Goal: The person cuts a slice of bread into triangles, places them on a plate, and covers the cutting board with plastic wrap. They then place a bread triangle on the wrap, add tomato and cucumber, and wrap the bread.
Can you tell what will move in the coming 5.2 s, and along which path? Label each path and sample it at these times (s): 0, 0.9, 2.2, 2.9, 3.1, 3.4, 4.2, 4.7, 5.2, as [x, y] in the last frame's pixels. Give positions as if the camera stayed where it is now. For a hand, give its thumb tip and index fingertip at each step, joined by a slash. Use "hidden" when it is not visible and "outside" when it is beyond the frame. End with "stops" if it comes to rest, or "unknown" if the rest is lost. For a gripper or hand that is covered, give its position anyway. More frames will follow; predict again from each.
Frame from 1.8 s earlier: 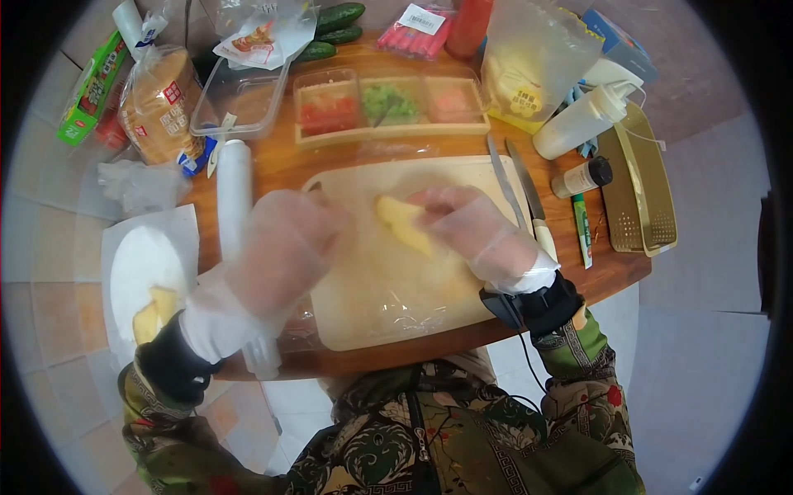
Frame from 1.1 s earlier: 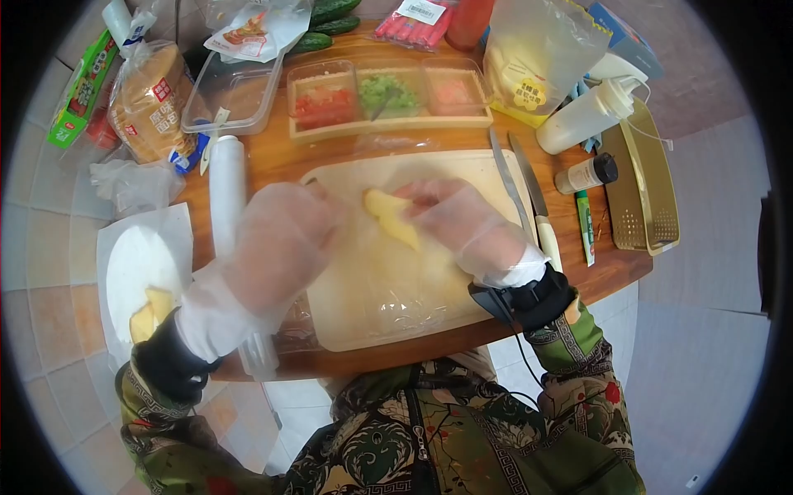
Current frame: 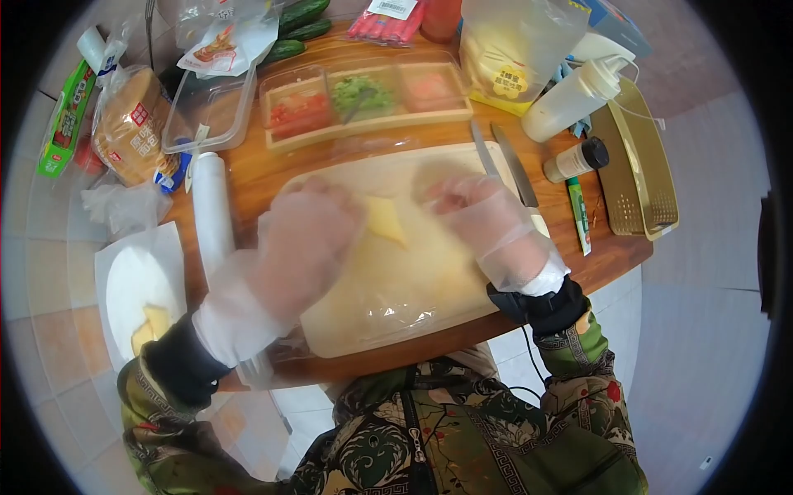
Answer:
small metal spoon: [354, 106] [354, 106] [354, 106] [354, 106] [354, 106] hidden hidden hidden [338, 46]
left hand: [345, 234]/[350, 214] [335, 265]/[366, 238] [188, 296]/[188, 267] [135, 325]/[131, 302] [136, 330]/[133, 310] [137, 338]/[135, 319] [160, 288]/[160, 292] [254, 239]/[260, 219] [227, 164]/[232, 148]
right hand: [442, 215]/[429, 201] [450, 219]/[440, 210] [412, 198]/[405, 178] [197, 220]/[206, 202] [185, 264]/[203, 250] [191, 326]/[181, 319] [295, 132]/[275, 116] [357, 119]/[351, 116] [350, 22]/[352, 36]

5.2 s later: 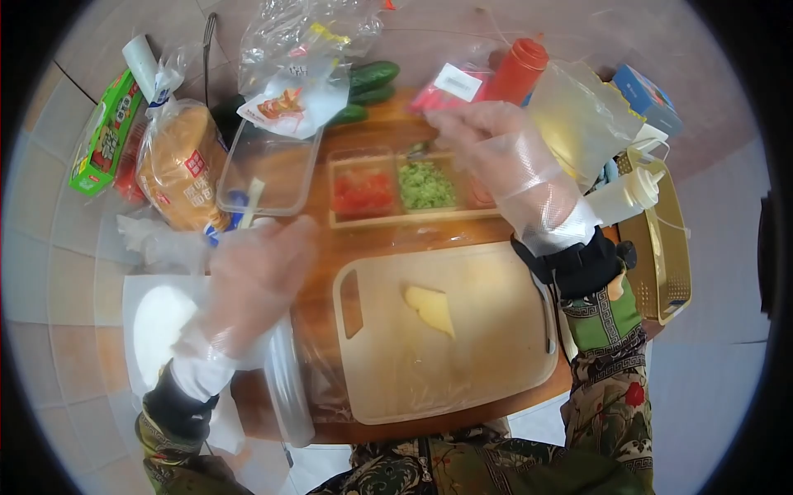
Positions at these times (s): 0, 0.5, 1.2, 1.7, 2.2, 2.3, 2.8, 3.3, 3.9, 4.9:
small metal spoon: [423, 147] [359, 154] [355, 175] [360, 176] [409, 166] [431, 194] [466, 309] [463, 319] [457, 317] [465, 321]
left hand: [299, 249]/[304, 232] [315, 237]/[316, 219] [326, 235]/[333, 207] [320, 241]/[329, 212] [317, 252]/[323, 226] [320, 260]/[323, 234] [354, 314]/[365, 292] [360, 318]/[372, 297] [364, 317]/[380, 294] [391, 301]/[409, 275]
right hand: [440, 127]/[436, 137] [367, 140]/[378, 156] [374, 182]/[369, 176] [368, 178]/[364, 170] [431, 140]/[418, 150] [457, 149]/[433, 160] [488, 265]/[479, 279] [481, 299]/[478, 307] [475, 311]/[474, 307] [480, 312]/[479, 310]

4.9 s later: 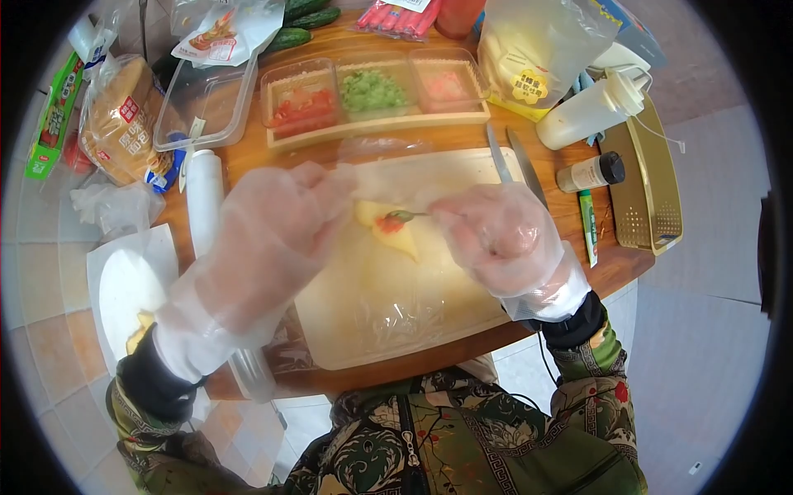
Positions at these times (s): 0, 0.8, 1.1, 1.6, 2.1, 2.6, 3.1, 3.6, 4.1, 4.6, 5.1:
small metal spoon: [410, 214] [423, 223] [424, 226] [426, 228] [423, 227] [414, 217] [416, 207] [364, 67] [305, 77] [310, 93] [358, 79]
left hand: [329, 212]/[348, 178] [328, 213]/[343, 181] [330, 214]/[346, 183] [332, 212]/[345, 185] [330, 213]/[345, 183] [326, 212]/[342, 183] [327, 208]/[343, 178] [274, 170]/[276, 145] [262, 155]/[264, 137] [266, 155]/[268, 135] [264, 164]/[269, 139]
right hand: [440, 219]/[438, 216] [454, 233]/[449, 230] [456, 233]/[453, 230] [457, 231]/[453, 228] [468, 237]/[456, 227] [464, 227]/[448, 216] [452, 215]/[446, 210] [401, 45]/[394, 67] [316, 57]/[325, 76] [336, 104]/[323, 83] [410, 44]/[390, 65]

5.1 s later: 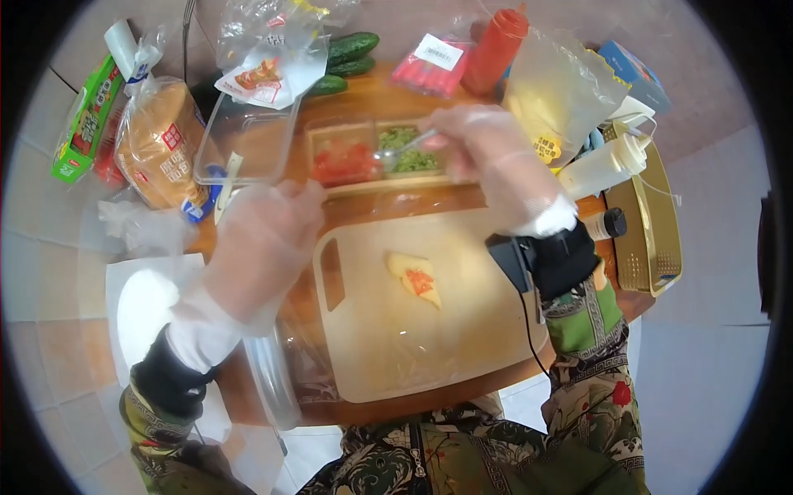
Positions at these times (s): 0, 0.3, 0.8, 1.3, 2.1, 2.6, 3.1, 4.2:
small metal spoon: [404, 148] [444, 226] [429, 243] [423, 233] [422, 243] [419, 246] [411, 242] [407, 238]
slim silver table knife: [518, 237] [518, 237] [518, 237] [518, 237] [518, 237] [545, 257] [536, 266] [457, 275]
left hand: [311, 215]/[315, 191] [345, 227]/[353, 204] [420, 239]/[420, 199] [437, 245]/[449, 220] [427, 240]/[431, 231] [424, 241]/[423, 235] [417, 235]/[414, 235] [415, 230]/[415, 228]
right hand: [452, 122]/[431, 137] [476, 191]/[465, 204] [442, 224]/[440, 226] [428, 227]/[420, 222] [558, 275]/[561, 270] [535, 270]/[538, 255] [536, 277]/[537, 265] [510, 289]/[493, 263]

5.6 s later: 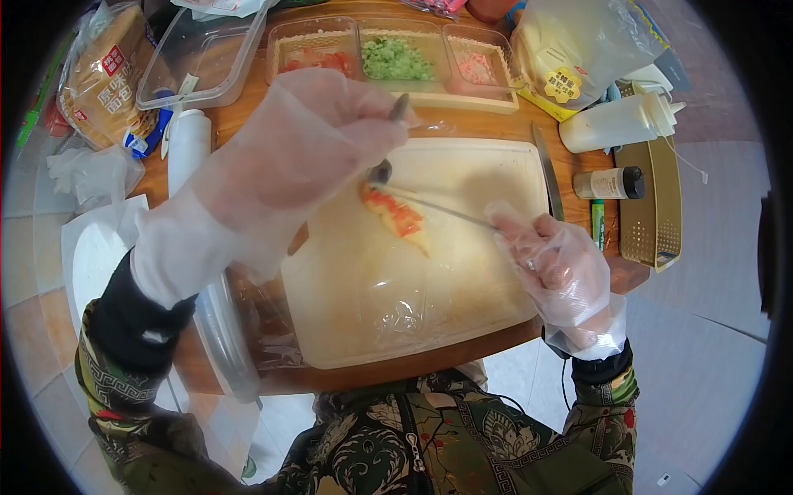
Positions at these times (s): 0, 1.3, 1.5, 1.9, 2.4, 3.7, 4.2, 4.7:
slim silver table knife: [461, 217] [461, 213] [458, 215] [462, 214] [460, 215] [470, 226] stops
left hand: [400, 137]/[399, 137] [396, 136]/[397, 141] [396, 132]/[399, 137] [396, 128]/[404, 130] [391, 121]/[402, 115] [389, 135]/[399, 128] [393, 135]/[403, 130] [397, 127]/[406, 116]
right hand: [514, 250]/[496, 214] [512, 244]/[494, 205] [509, 246]/[489, 207] [511, 245]/[495, 208] [512, 248]/[495, 212] [520, 259]/[505, 222] [519, 262]/[505, 230] [512, 258]/[499, 228]

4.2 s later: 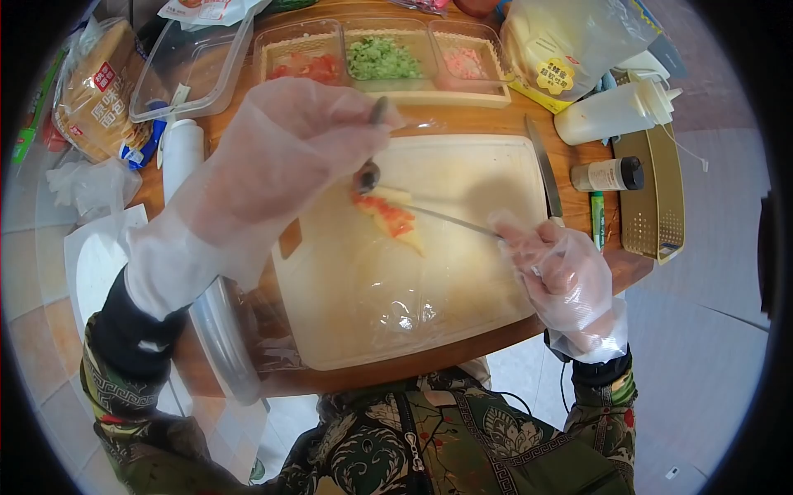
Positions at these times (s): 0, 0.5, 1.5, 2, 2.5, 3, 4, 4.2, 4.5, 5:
small metal spoon: [370, 157] [367, 147] [356, 145] [362, 150] [360, 141] [301, 22] [296, 55] [292, 46] [292, 60] [283, 41]
slim silver table knife: [468, 226] [466, 227] [456, 215] [468, 225] [473, 216] [474, 93] [455, 101] [459, 104] [460, 111] [475, 214]
left hand: [377, 136]/[388, 129] [379, 127]/[389, 116] [362, 122]/[370, 118] [369, 130]/[375, 128] [360, 125]/[367, 113] outside/[300, 1] [290, 24]/[284, 32] [280, 13]/[276, 22] [288, 24]/[284, 35] [274, 8]/[268, 25]
right hand: [514, 258]/[499, 227] [507, 255]/[492, 224] [503, 245]/[489, 212] [518, 261]/[504, 226] [538, 260]/[529, 252] [521, 133]/[507, 97] [504, 140]/[491, 102] [510, 142]/[492, 108] [511, 152]/[495, 112] [520, 240]/[507, 230]

